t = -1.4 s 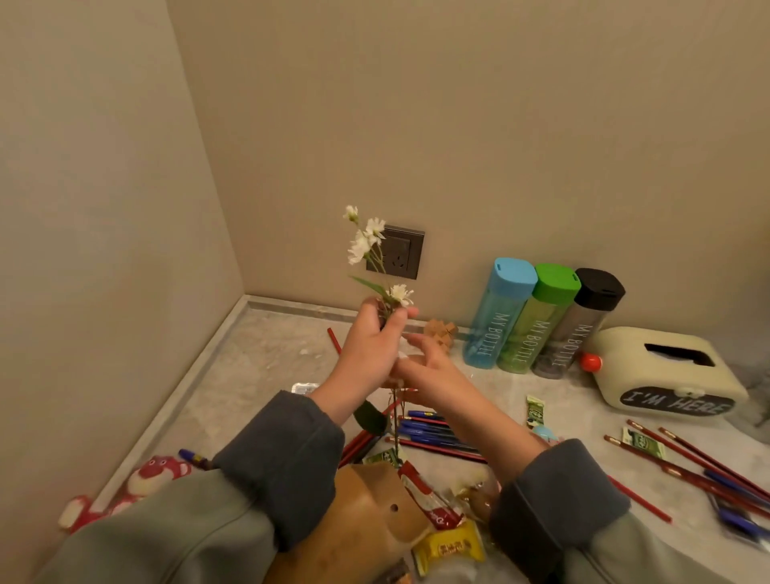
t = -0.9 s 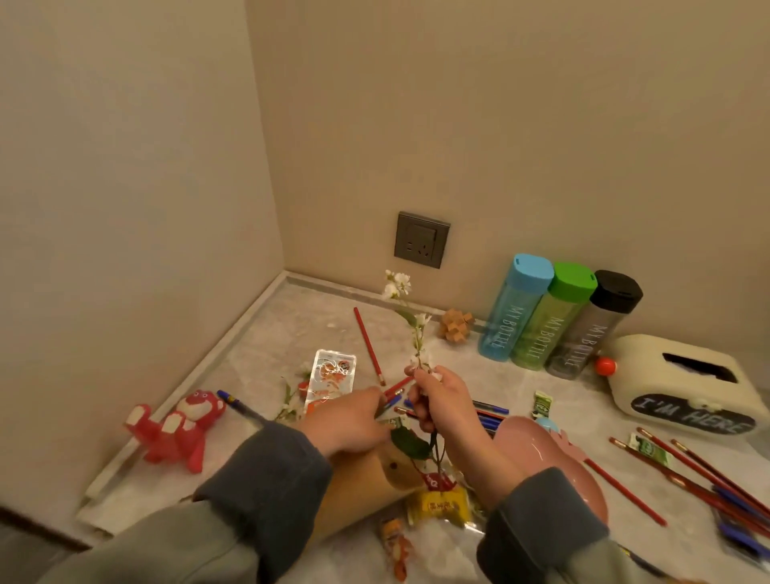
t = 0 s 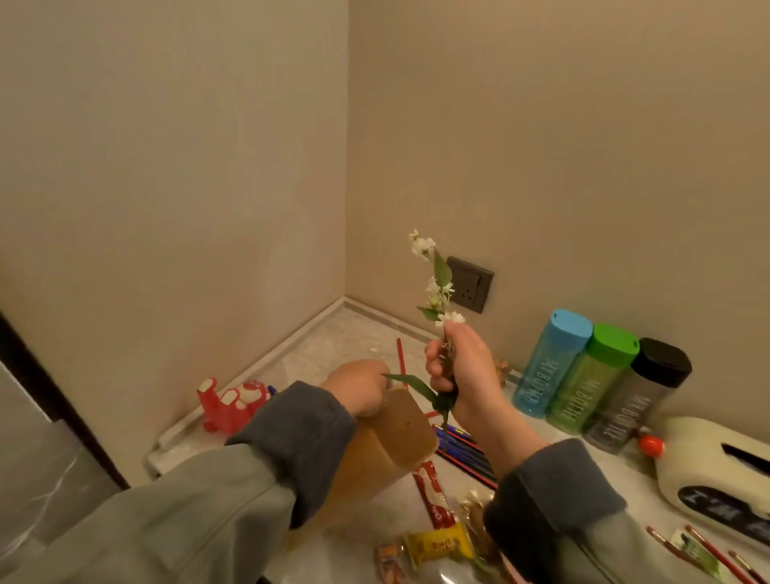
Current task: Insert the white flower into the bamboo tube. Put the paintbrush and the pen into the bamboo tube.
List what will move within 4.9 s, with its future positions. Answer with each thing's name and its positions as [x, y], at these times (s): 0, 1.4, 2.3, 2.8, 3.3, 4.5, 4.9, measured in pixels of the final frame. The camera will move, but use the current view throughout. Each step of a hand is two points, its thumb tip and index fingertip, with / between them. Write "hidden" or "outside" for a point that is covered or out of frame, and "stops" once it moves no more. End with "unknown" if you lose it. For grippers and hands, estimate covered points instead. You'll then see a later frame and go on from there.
white flower sprig: [444, 319] [328, 210] [322, 258] stops
bamboo tube: [373, 452] [320, 256] [334, 225] stops
bunch of red pencils and a blue pen: [389, 420] [389, 420] [389, 420] [388, 432] [381, 437] [403, 375] [376, 284]
left hand: [382, 387]/[387, 385] [334, 254]/[336, 237] [361, 338]/[337, 312] [369, 422]/[371, 399] [371, 402]/[381, 393] [396, 317]/[411, 312] [387, 265]/[398, 262]
right hand: [445, 323]/[432, 327] [356, 236]/[353, 230] [375, 353]/[376, 338] [392, 437]/[381, 422] [394, 431]/[390, 431] [391, 393]/[384, 386] [366, 281]/[350, 279]

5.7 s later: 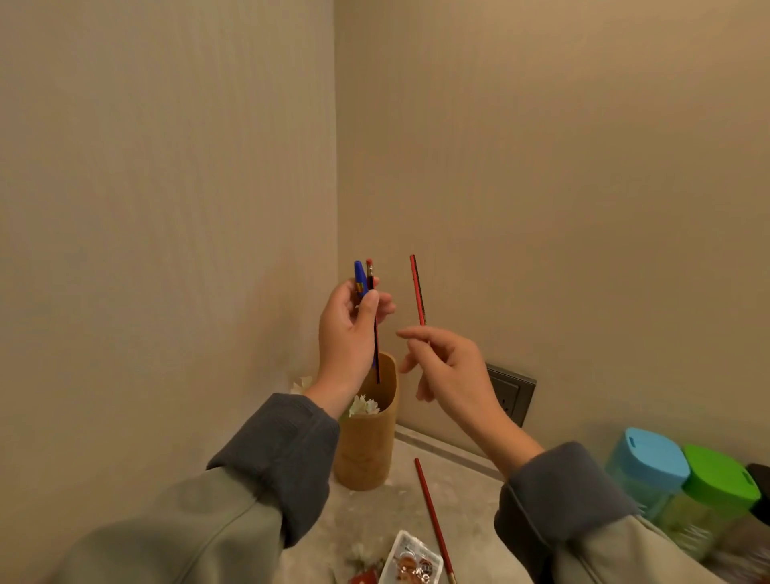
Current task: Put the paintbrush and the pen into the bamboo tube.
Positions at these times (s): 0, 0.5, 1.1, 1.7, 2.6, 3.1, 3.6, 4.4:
bunch of red pencils and a blue pen: [369, 313] [362, 328] [366, 366] [369, 399] stops
red pencil: [434, 518] [434, 518] [434, 518] [431, 512] outside outside outside outside
blue pen: outside outside outside outside outside outside [352, 571] outside
left hand: [374, 290]/[380, 280] [371, 317]/[376, 310] [387, 384]/[376, 339] [414, 528]/[424, 493] outside outside [336, 547]/[352, 542] outside
right hand: [416, 336]/[399, 320] [406, 328]/[393, 341] [412, 422]/[410, 401] [433, 547]/[453, 554] [348, 583]/outside outside outside outside

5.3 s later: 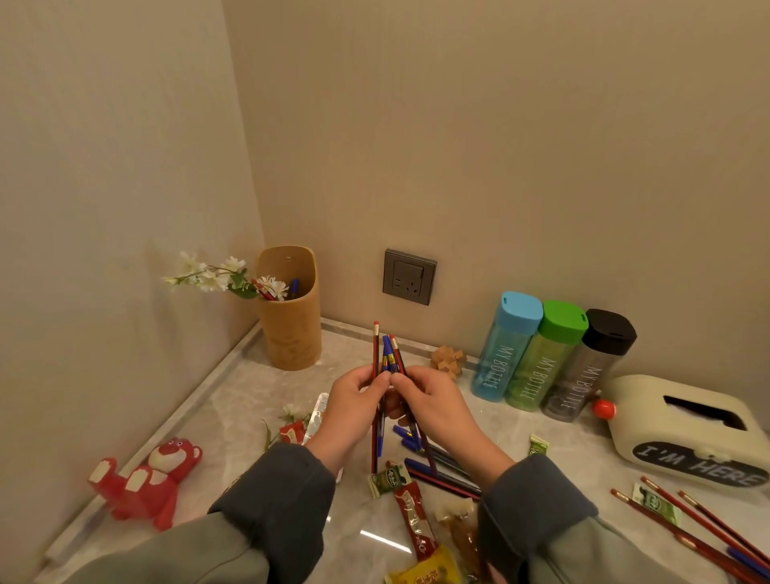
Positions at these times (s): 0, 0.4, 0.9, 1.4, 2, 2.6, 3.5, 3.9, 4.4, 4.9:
red pencil: [375, 397] [346, 358] [295, 244] [287, 256] hidden hidden hidden hidden hidden hidden
blue pen: [384, 397] [356, 354] [308, 242] [301, 262] hidden hidden hidden hidden hidden hidden
blue pen and red pencil pair: [407, 395] [368, 360] [312, 242] [307, 254] hidden hidden hidden hidden hidden hidden
bunch of blue pens and a red pencil: [439, 466] [439, 466] [439, 466] [439, 466] [439, 466] [439, 466] [438, 439] [463, 408] [412, 419] [306, 285]
left hand: [387, 372]/[398, 366] [360, 334]/[370, 324] [307, 231]/[317, 219] [299, 264]/[306, 247] [311, 289]/[303, 251] [412, 451]/[421, 420] [423, 456]/[410, 429] [445, 401]/[453, 390] [407, 365]/[422, 364] [315, 249]/[327, 253]
right hand: [393, 372]/[382, 384] [360, 331]/[353, 347] [309, 228]/[305, 244] [304, 265]/[298, 273] [336, 314]/[335, 290] [437, 457]/[433, 420] [443, 449]/[441, 439] [448, 401]/[440, 406] [381, 393]/[380, 418] [292, 302]/[289, 308]

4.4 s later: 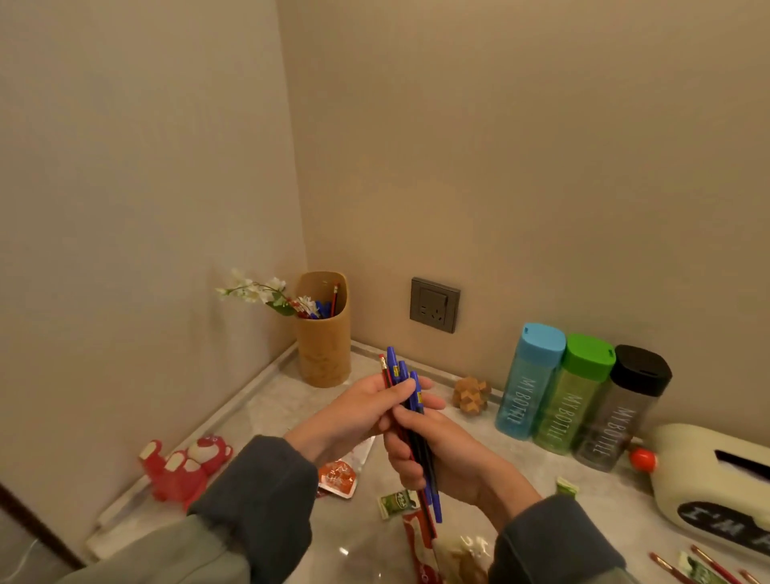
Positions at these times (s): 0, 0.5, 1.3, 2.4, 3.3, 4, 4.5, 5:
pink plate: outside outside outside outside [555, 550] [474, 473] stops
bunch of blue pens and a red pencil: [415, 434] [340, 307] [334, 292] [326, 321] hidden hidden hidden hidden
red pencil: hidden hidden hidden hidden outside [595, 563] [611, 539] [547, 576]
left hand: [415, 381]/[432, 383] [341, 271]/[352, 275] [339, 288]/[344, 279] [542, 518]/[552, 490] outside/[627, 551] [533, 530]/[537, 488] [639, 532]/[643, 550] [614, 545]/[633, 561]
right hand: [387, 405]/[385, 429] [318, 317]/[316, 322] [355, 316]/[349, 305] [592, 549]/[581, 522] outside/[636, 569] outside [672, 581]/outside outside

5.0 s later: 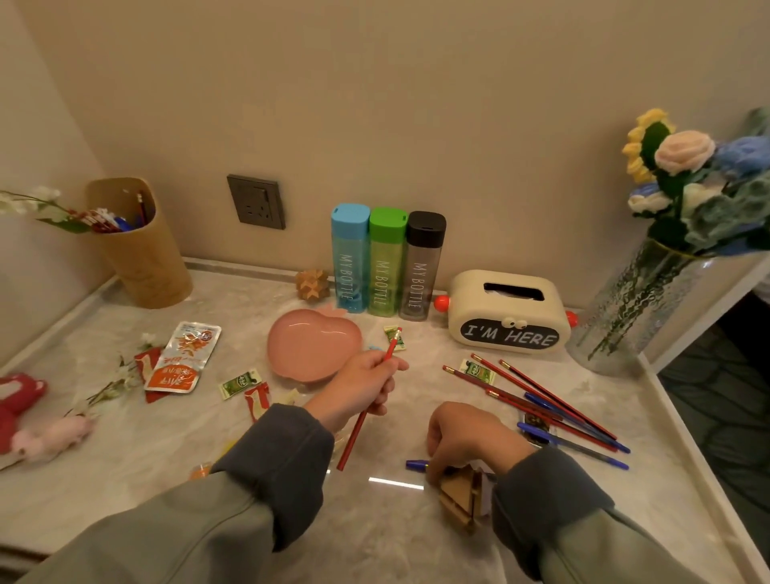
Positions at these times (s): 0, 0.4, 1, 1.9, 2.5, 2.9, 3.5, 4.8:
red pencil: [368, 401] [385, 406] [450, 429] [453, 397] [424, 392] [384, 353] [173, 276] hidden
blue pen: [448, 468] [448, 392] [494, 380] [481, 359] [442, 368] [393, 328] [167, 247] hidden
blue pen: [574, 447] [574, 447] [571, 448] [483, 359] [443, 359] [404, 325] [223, 255] [146, 339]
red pencil: [535, 411] [535, 411] [535, 411] [535, 411] [530, 396] [398, 338] [157, 255] hidden
left hand: [395, 358]/[409, 365] [407, 360]/[425, 368] [483, 376]/[496, 395] [471, 350]/[484, 364] [438, 353]/[450, 352] [394, 309]/[409, 308] [191, 236]/[212, 246] [110, 192]/[114, 151]
right hand: [424, 471]/[425, 445] [430, 365]/[428, 359] [530, 413]/[520, 408] [503, 360]/[498, 358] [485, 369]/[482, 369] [413, 273]/[408, 272] [199, 220]/[190, 230] [140, 209]/[146, 188]

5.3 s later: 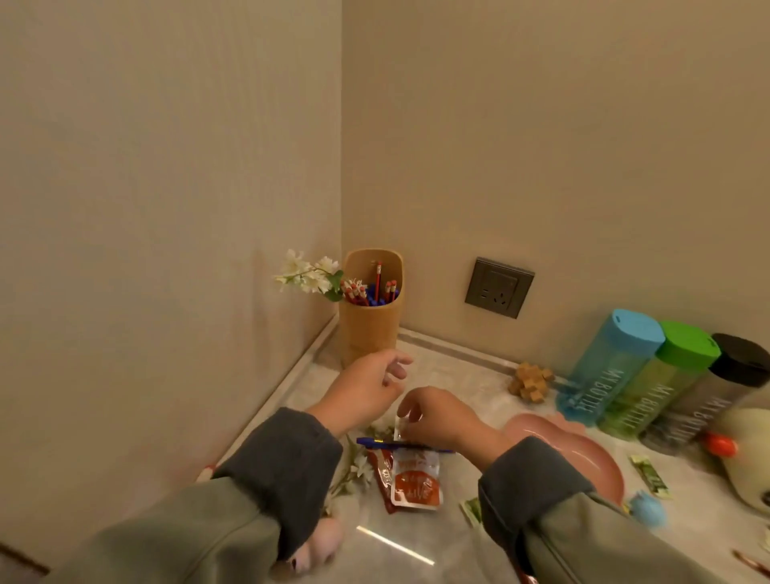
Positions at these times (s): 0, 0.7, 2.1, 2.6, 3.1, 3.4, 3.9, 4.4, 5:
blue pen: [403, 444] [408, 313] hidden hidden hidden hidden hidden hidden hidden
left hand: [402, 380]/[413, 357] [414, 311]/[420, 293] [556, 339]/[555, 299] outside outside outside outside outside outside
right hand: [399, 427]/[398, 414] [412, 333]/[407, 324] [586, 374]/[579, 347] outside outside outside outside outside outside

